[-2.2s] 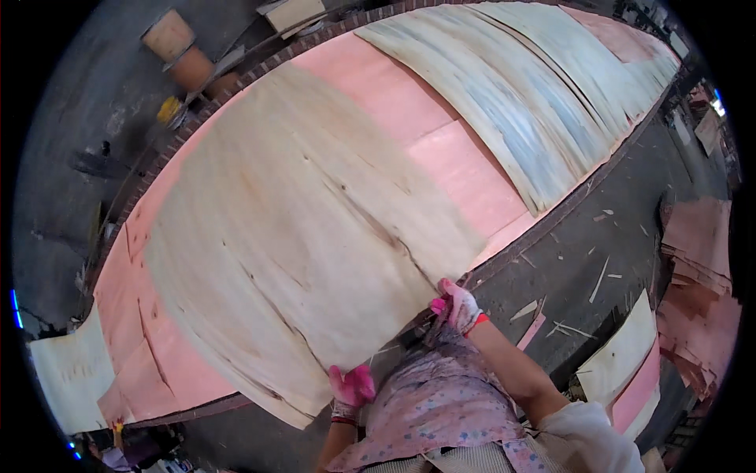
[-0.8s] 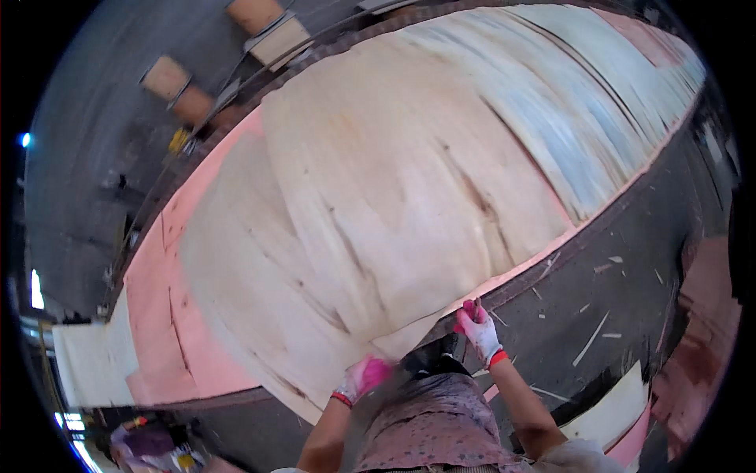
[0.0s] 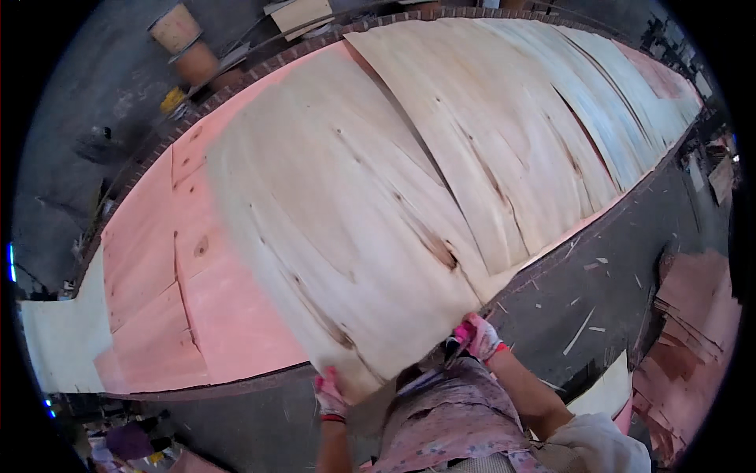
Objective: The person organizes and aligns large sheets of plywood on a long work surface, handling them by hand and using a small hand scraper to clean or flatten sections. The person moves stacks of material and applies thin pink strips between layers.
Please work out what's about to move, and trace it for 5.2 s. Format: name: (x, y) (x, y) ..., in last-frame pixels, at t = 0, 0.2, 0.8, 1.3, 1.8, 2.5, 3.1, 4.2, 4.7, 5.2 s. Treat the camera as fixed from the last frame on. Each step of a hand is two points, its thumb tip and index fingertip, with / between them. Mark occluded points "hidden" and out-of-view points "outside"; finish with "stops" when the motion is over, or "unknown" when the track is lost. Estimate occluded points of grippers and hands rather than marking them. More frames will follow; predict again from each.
large pale veneer sheet: (343, 219) (316, 216) (327, 205) (320, 215) (334, 208) (334, 208) (348, 191) stops
small metal hand scraper: (461, 341) (424, 337) (393, 338) (383, 344) (388, 340) (382, 331) hidden hidden (562, 377) (590, 358)
left hand: (323, 375)/(330, 367) (281, 349)/(277, 352) (245, 331)/(240, 334) (242, 338)/(236, 339) (251, 331)/(250, 331) (351, 330)/(329, 301) (353, 332)/(341, 302) (357, 323)/(342, 290) (332, 280)/(333, 283) (502, 172)/(492, 159)
right hand: (470, 315)/(465, 318) (421, 317)/(420, 320) (382, 327)/(382, 327) (371, 334)/(371, 334) (379, 326)/(379, 328) (376, 319)/(376, 322) (417, 335)/(421, 325) (505, 351)/(508, 339) (570, 357)/(567, 358) (595, 344)/(591, 346)

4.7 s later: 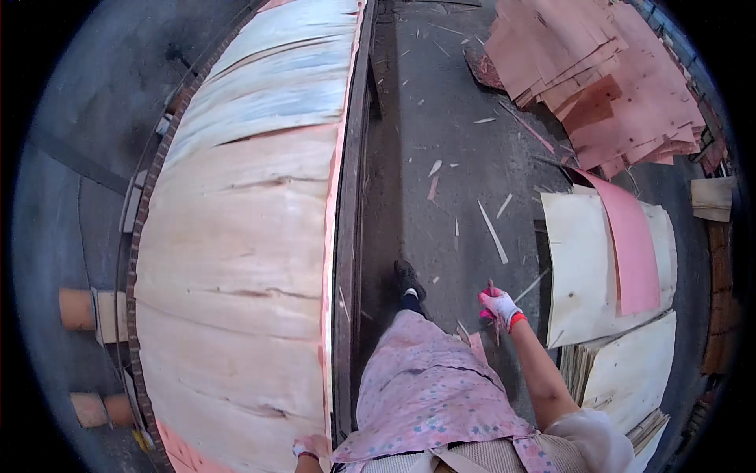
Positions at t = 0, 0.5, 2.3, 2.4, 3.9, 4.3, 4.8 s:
small metal hand scraper: (494, 312) (509, 254) hidden hidden (609, 269) (630, 223) (649, 153)
narrow bright pink veneer sheet: (630, 240) (630, 240) (630, 240) (630, 240) (626, 239) (667, 211) (669, 129)
left hand: (295, 431)/(300, 429) (264, 277)/(254, 273) (350, 122)/(338, 109) (351, 121)/(340, 109) (505, 63)/(504, 64) (626, 120)/(625, 117) (653, 111)/(651, 112)
right hand: (479, 295)/(481, 294) (499, 240)/(499, 242) (533, 169)/(533, 170) (533, 163)/(532, 165) (624, 282)/(618, 280) (644, 190)/(642, 197) (639, 139)/(645, 143)

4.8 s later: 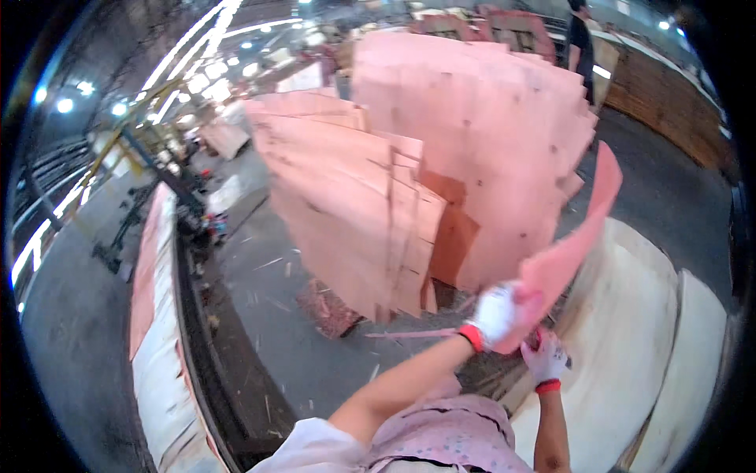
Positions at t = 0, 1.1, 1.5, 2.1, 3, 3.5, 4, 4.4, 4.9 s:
small metal hand scraper: (553, 352) (619, 309) (659, 368) (485, 393) (220, 324) (198, 415) (184, 419) (190, 462) outside
narrow bright pink veneer sheet: (567, 254) (569, 317) (585, 349) (396, 361) stops
thin pink veneer strip: hidden (357, 367) (331, 349) (345, 312) (214, 351) (184, 400) (175, 411) (171, 446) outside
left hand: (528, 302)/(524, 296) (275, 363)/(278, 364) (267, 351)/(269, 347) (314, 313)/(314, 298) (237, 403)/(235, 398) (220, 450)/(226, 446) (201, 448)/(210, 449) (200, 465)/(206, 463) outside
right hand: (525, 343)/(538, 331) (616, 311)/(614, 294) (659, 364)/(674, 331) (395, 327)/(396, 295) (200, 304)/(200, 306) (191, 418)/(193, 421) (182, 428)/(184, 430) (179, 457)/(181, 458) outside

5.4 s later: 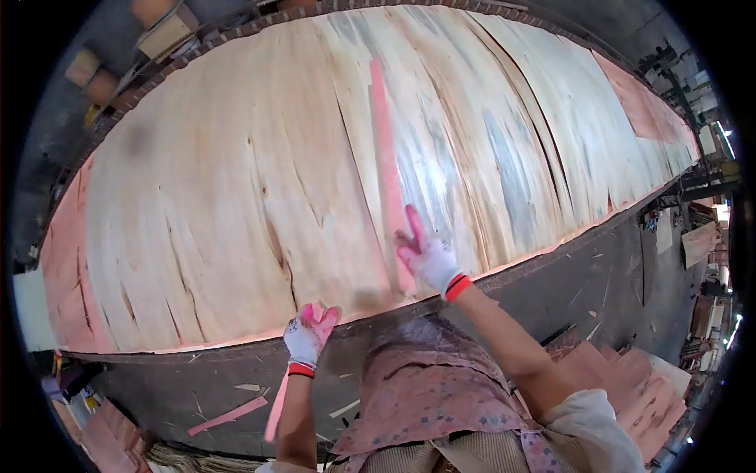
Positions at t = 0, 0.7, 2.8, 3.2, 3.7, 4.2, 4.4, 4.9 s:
small metal hand scraper: (408, 246) hidden hidden (619, 353) (636, 309) (635, 247) (627, 231) (612, 218)
thin pink veneer strip: (389, 175) (362, 206) hidden hidden hidden hidden hidden hidden
thin pink veneer strip: (279, 402) (271, 374) (611, 345) (627, 345) (641, 298) (633, 236) (624, 220) (610, 209)
left hand: (330, 313)/(316, 314) (316, 315)/(328, 307) (608, 389)/(623, 379) (625, 344)/(628, 334) (633, 295)/(627, 300) (621, 246)/(610, 243) (605, 221)/(595, 222) (584, 203)/(584, 217)
right hand: (405, 246)/(414, 211) (382, 278)/(378, 255) (594, 363)/(596, 356) (624, 345)/(623, 342) (642, 301)/(639, 297) (636, 238)/(634, 238) (626, 222)/(624, 223) (609, 213)/(609, 214)

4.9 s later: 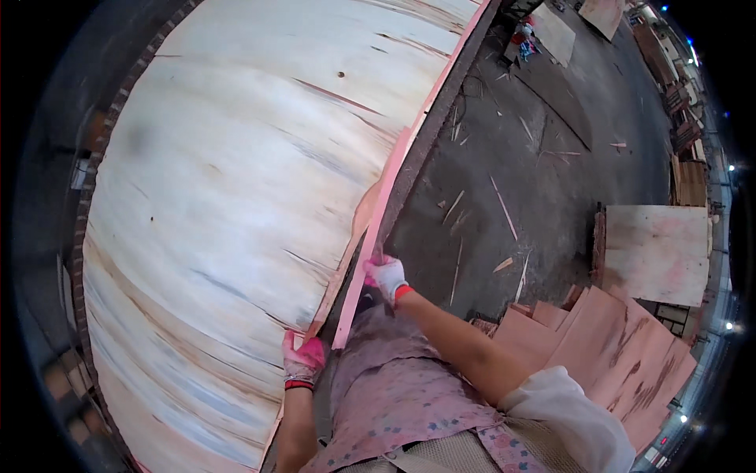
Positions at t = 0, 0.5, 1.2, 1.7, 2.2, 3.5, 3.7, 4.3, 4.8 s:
small metal hand scraper: (378, 263) (374, 253) (362, 237) (359, 232) (468, 286) (609, 446) (614, 451) hidden hidden
thin pink veneer strip: (373, 234) (366, 232) (358, 239) (360, 222) (345, 206) stops
large knotted pink veneer sheet: (632, 372) (632, 372) (632, 372) (632, 372) hidden (609, 426) (614, 425) (617, 427) (595, 421)
left hand: (288, 330)/(313, 331) (293, 340)/(311, 338) (313, 339)/(315, 341) (355, 323)/(336, 299) (330, 330)/(326, 317) (473, 324)/(467, 324) (475, 323)/(469, 323) (519, 321)/(514, 317) (616, 390)/(607, 395)
right hand: (364, 263)/(366, 262) (361, 257)/(362, 257) (355, 242)/(366, 243) (357, 246)/(373, 243) (460, 293)/(467, 299) (615, 443)/(624, 444) (616, 448)/(622, 447) (600, 452)/(600, 452) (558, 452)/(561, 452)

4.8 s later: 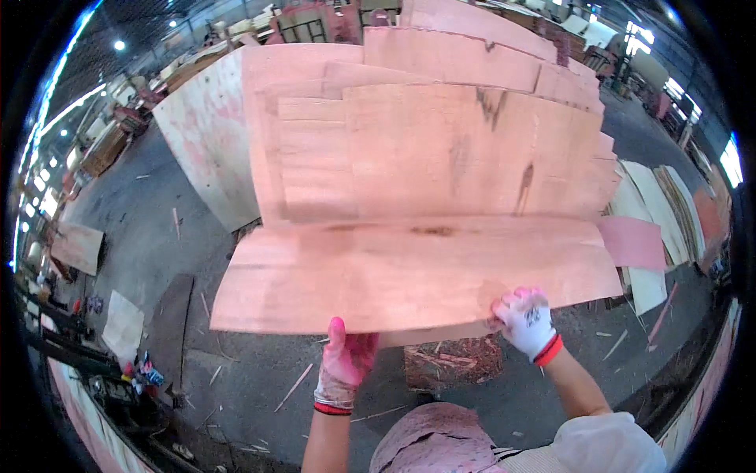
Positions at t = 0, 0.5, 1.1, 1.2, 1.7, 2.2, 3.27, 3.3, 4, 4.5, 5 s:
large knotted pink veneer sheet: (419, 272) (323, 360) (278, 350) (275, 340) (182, 324) hidden hidden hidden hidden hidden hidden
left hand: (328, 325)/(353, 311) (367, 412)/(370, 394) (264, 428)/(260, 409) (218, 412)/(218, 388) (115, 332)/(123, 328) unknown
right hand: (503, 318)/(502, 310) (523, 388)/(523, 377) (488, 463)/(479, 463) (464, 449)/(447, 455) (181, 320)/(175, 303) (95, 416)/(90, 415) outside outside outside outside outside

